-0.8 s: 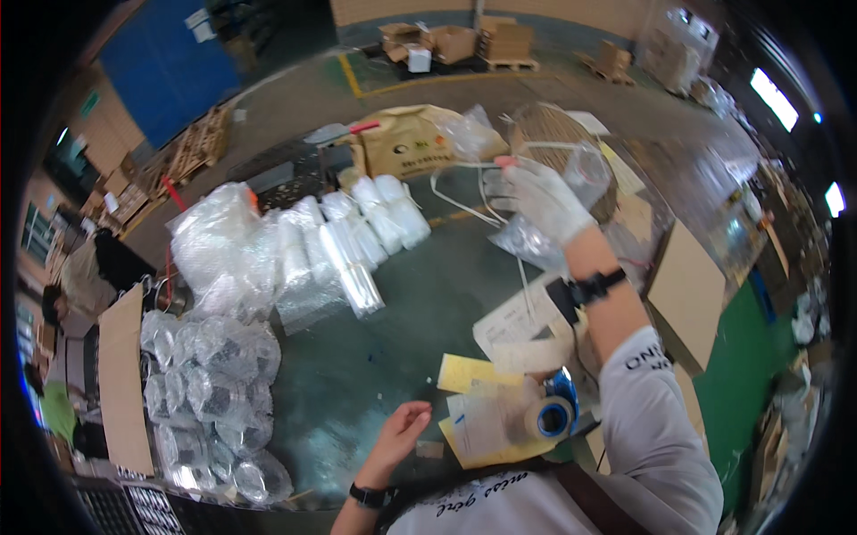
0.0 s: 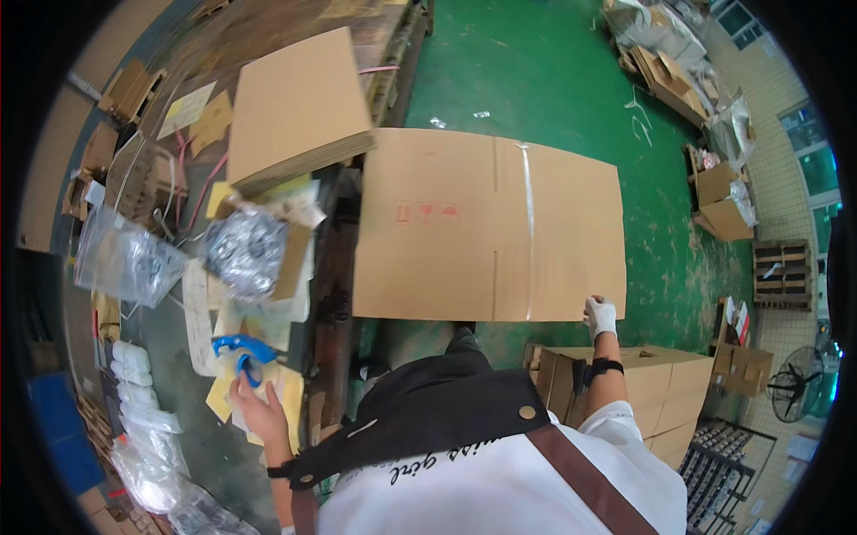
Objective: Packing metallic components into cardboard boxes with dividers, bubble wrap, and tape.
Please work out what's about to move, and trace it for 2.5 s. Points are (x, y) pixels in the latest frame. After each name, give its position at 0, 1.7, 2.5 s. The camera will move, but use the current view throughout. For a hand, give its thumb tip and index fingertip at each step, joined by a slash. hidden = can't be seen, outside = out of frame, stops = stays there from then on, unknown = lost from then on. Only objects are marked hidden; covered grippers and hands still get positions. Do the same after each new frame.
left hand: (270, 383)/(249, 373) (320, 279)/(298, 273) (302, 267)/(296, 272)
right hand: (591, 294)/(590, 292) (322, 251)/(322, 247) (316, 236)/(323, 222)

